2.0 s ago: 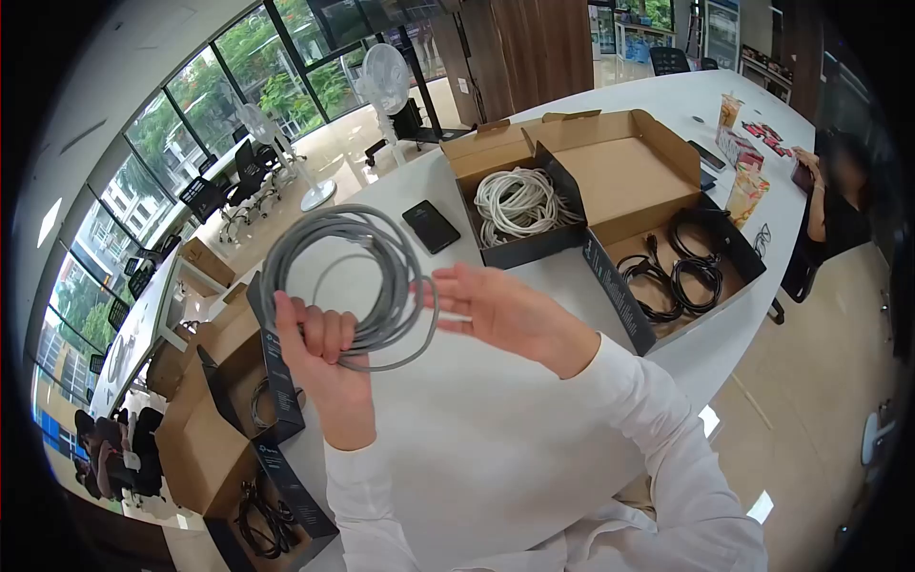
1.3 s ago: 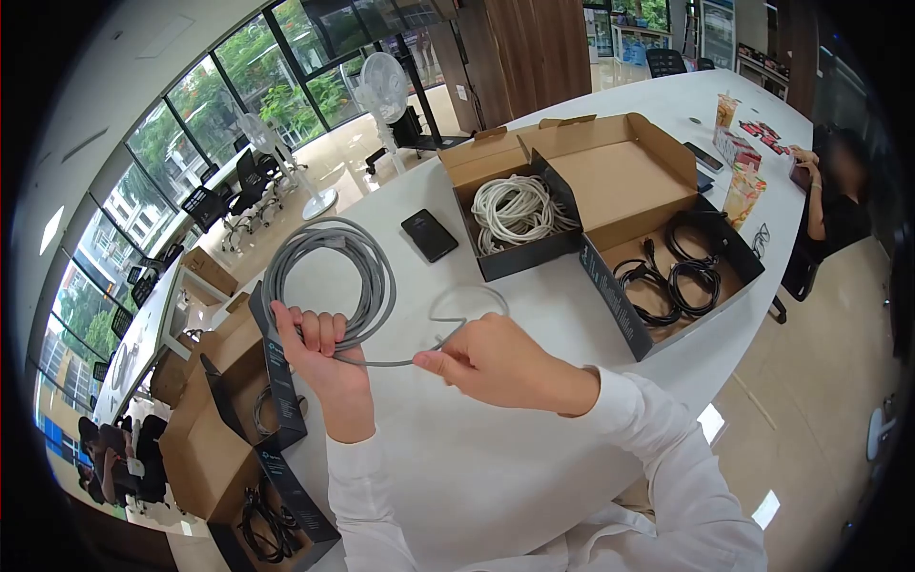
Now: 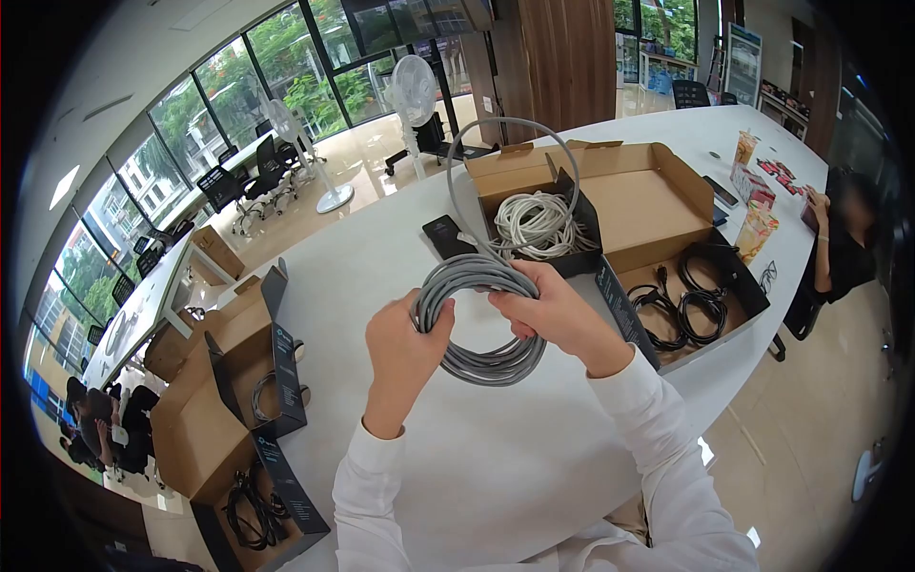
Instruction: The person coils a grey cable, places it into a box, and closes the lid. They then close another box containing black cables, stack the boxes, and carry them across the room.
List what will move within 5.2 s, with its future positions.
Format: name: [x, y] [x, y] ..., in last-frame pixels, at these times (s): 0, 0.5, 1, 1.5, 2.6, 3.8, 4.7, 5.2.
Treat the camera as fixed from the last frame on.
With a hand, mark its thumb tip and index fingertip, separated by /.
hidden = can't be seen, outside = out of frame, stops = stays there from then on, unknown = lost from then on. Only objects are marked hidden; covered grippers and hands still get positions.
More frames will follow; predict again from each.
large grey cable coil: [480, 319] [494, 341] [511, 318] [506, 290] [481, 325] [388, 272] [429, 280] [402, 273]
left hand: [445, 307]/[430, 291] [452, 329]/[449, 282] [429, 338]/[474, 324] [446, 332]/[475, 291] [455, 301]/[457, 312] [383, 285]/[381, 297] [414, 293]/[414, 305] [382, 284]/[386, 302]
right hand: [490, 299]/[486, 295] [497, 330]/[491, 320] [537, 286]/[522, 284] [529, 262]/[519, 259] [506, 272]/[474, 278] [468, 327]/[460, 326] [433, 407]/[418, 409] [447, 335]/[451, 336]

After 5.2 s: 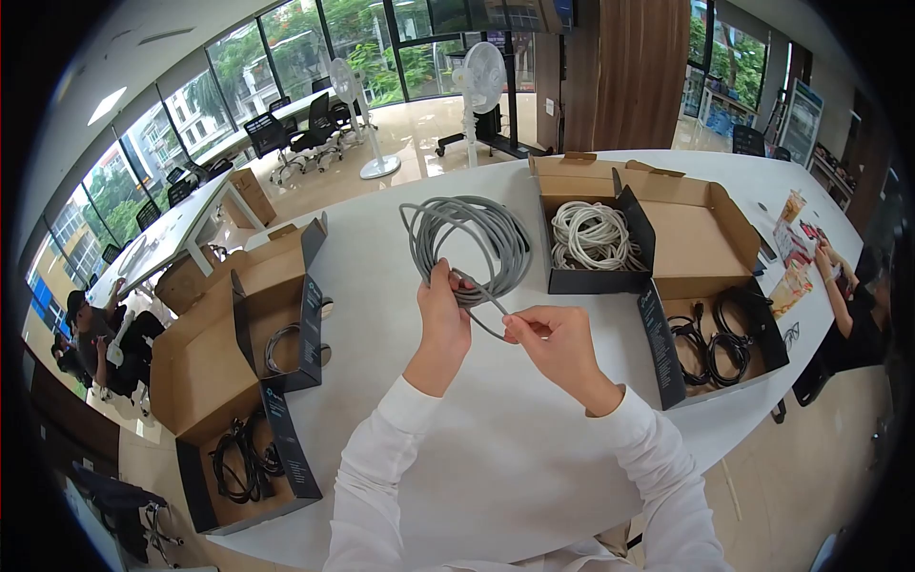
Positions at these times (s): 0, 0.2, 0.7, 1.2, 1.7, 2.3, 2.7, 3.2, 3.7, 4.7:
large grey cable coil: [470, 252] [501, 255] [500, 265] [494, 263] [469, 247] [572, 313] [538, 320] [556, 329] [547, 345] [549, 337]
left hand: [444, 259]/[445, 278] [466, 255]/[462, 280] [475, 266]/[473, 270] [470, 265]/[463, 270] [422, 240]/[406, 257] [497, 289]/[490, 287] [526, 316]/[529, 307] [531, 313]/[520, 309] [536, 349]/[517, 319] [500, 318]/[503, 299]
right hand: [506, 323]/[507, 325] [511, 317]/[512, 325] [553, 310]/[539, 319] [552, 287]/[535, 273] [667, 237]/[652, 224] [714, 281]/[709, 252] [568, 377]/[582, 377] [575, 312]/[602, 254] [573, 323]/[579, 278] [598, 275]/[586, 268]

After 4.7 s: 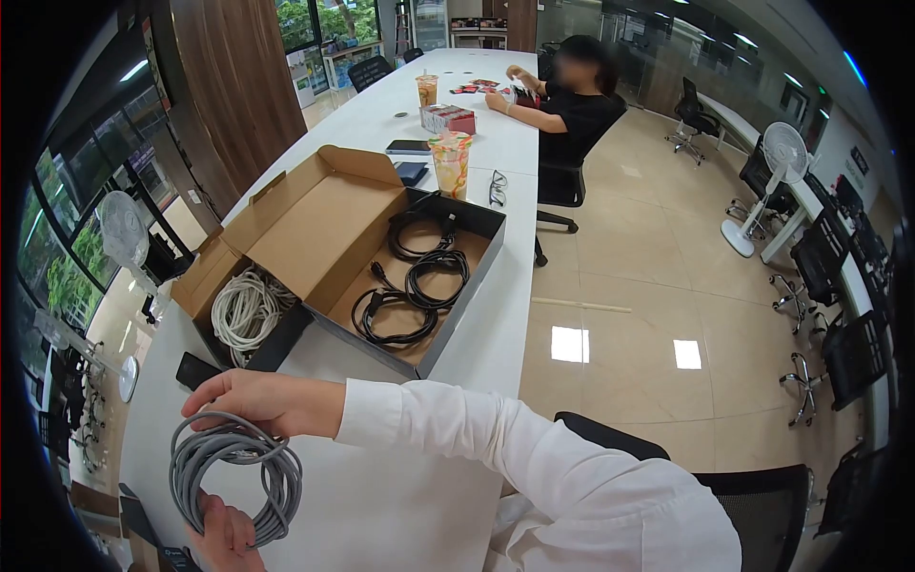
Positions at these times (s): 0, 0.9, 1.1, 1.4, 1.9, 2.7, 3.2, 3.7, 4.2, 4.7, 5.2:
large grey cable coil: [234, 480] [245, 444] [245, 459] [241, 467] [235, 478] [219, 490] [210, 516] [206, 492] [213, 495] [218, 502] [220, 562]
TP-Link switch box with grey cables: [140, 543] [140, 543] [140, 543] [140, 543] [140, 543] outside outside [184, 523] [189, 536] [192, 534] [218, 540]
small grey cable coil: outside outside outside outside outside outside [206, 571] [203, 521] [211, 524] [217, 513] [259, 513]
left hand: [205, 498]/[195, 481] [222, 450]/[229, 474] [230, 456]/[229, 474] [231, 459]/[228, 476] [219, 474]/[216, 463] outside [226, 558]/[214, 545] [229, 514]/[210, 511] outside outside outside
right hand: [195, 416]/[191, 415] [204, 355]/[203, 320] [207, 400]/[203, 388] [212, 443]/[210, 439] [219, 465]/[189, 429] [201, 460]/[181, 436] [188, 481]/[169, 455] [188, 453]/[170, 426] [192, 457]/[176, 431] [204, 463]/[204, 470] [194, 534]/[198, 536]

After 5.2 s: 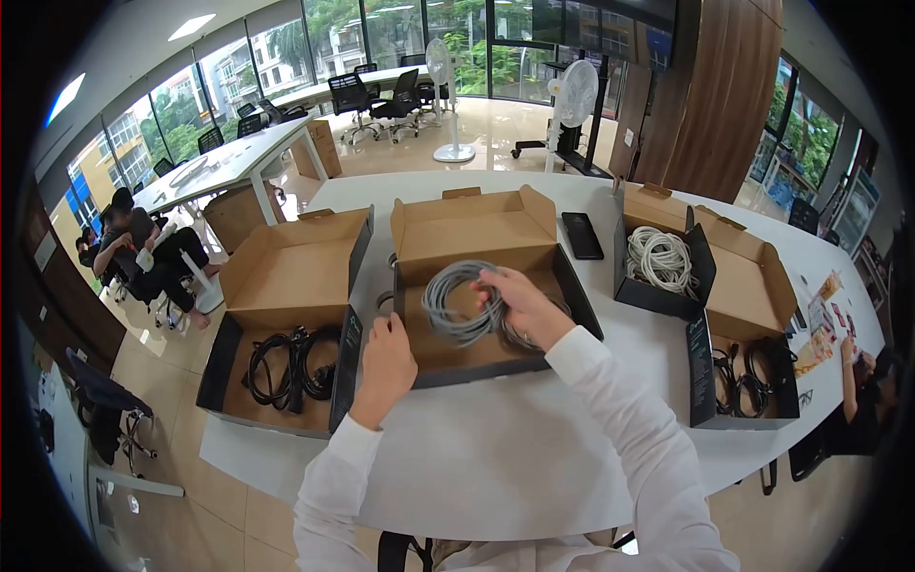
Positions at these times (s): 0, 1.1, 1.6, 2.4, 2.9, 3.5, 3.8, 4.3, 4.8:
large grey cable coil: [463, 302] [462, 334] [462, 334] [462, 334] [462, 334] hidden hidden hidden hidden
TP-Link switch box with grey cables: [486, 297] [492, 309] [500, 297] [500, 308] [503, 303] [515, 332] [520, 338] [523, 352] [527, 347]
small grey cable coil: [523, 332] [543, 331] [543, 331] [543, 331] [540, 337] hidden hidden hidden hidden
left hand: [402, 350]/[394, 315] [391, 229]/[399, 232] [377, 235]/[396, 233] [387, 249]/[399, 239] [385, 265]/[396, 259] [377, 300]/[390, 290] [392, 370]/[394, 340] [434, 424]/[419, 396] [444, 426]/[416, 387]
right hand: [483, 271]/[480, 276] [575, 282]/[589, 260] [591, 256]/[587, 255] [518, 331]/[529, 329] [671, 264]/[645, 259] [642, 294]/[624, 289] [636, 329]/[624, 312] [623, 359]/[618, 348] [614, 378]/[628, 337]

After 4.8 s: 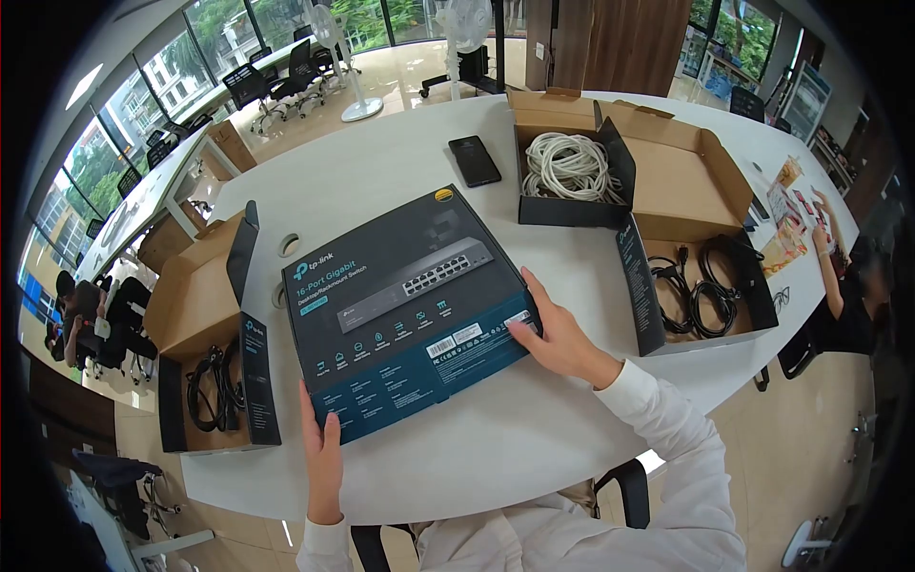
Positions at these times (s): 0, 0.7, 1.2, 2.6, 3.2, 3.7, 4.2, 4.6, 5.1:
TP-Link switch box with grey cables: [407, 307] [411, 316] [408, 283] [392, 253] [401, 248] [408, 313] [378, 253] [355, 202] [358, 198]
TP-Link switch box with black cables: [212, 343] [212, 343] [212, 343] [212, 343] [212, 343] [212, 343] [212, 343] [210, 353] [260, 392]
left hand: [335, 417]/[302, 382] [313, 420]/[283, 380] [244, 344]/[224, 302] [295, 292]/[247, 238] [300, 292]/[256, 243] [298, 382]/[255, 359] [312, 367]/[283, 342] [266, 420]/[240, 400] [338, 504]/[325, 465]
right hand: [510, 326]/[525, 270] [555, 320]/[527, 269] [527, 356]/[524, 212] [430, 213]/[415, 193] [438, 217]/[421, 201] [471, 346]/[448, 337] [413, 303]/[383, 300] [380, 240]/[356, 234] [364, 277]/[354, 269]

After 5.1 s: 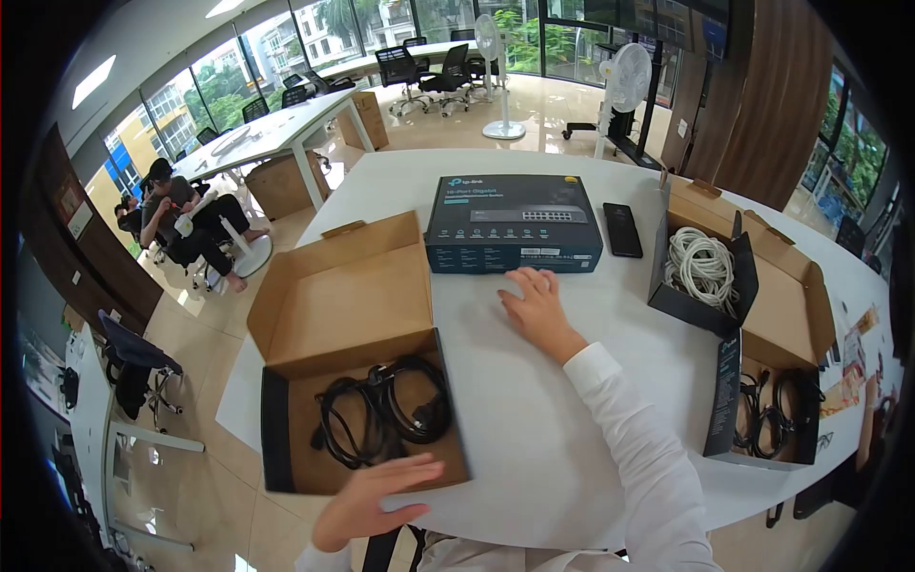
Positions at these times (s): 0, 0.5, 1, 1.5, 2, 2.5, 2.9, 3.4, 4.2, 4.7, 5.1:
TP-Link switch box with black cables: [355, 366] [368, 382] [444, 375] [529, 320] [545, 379] [544, 396] [545, 402] [549, 404] [541, 385] hidden hidden
left hand: [418, 503]/[427, 465] [242, 386]/[261, 368] [320, 401]/[323, 379] [413, 297]/[430, 287] [426, 315]/[417, 289] [445, 489]/[418, 438] [436, 491]/[413, 447] [433, 484]/[424, 449] [437, 473]/[422, 442] unknown
right hand: [510, 305]/[505, 295] [451, 314]/[433, 301] [553, 331]/[540, 316] [646, 308]/[641, 286] [662, 312]/[645, 293] [668, 453]/[666, 401] [647, 459]/[664, 416] [652, 457]/[665, 418] [620, 489]/[667, 425] unknown

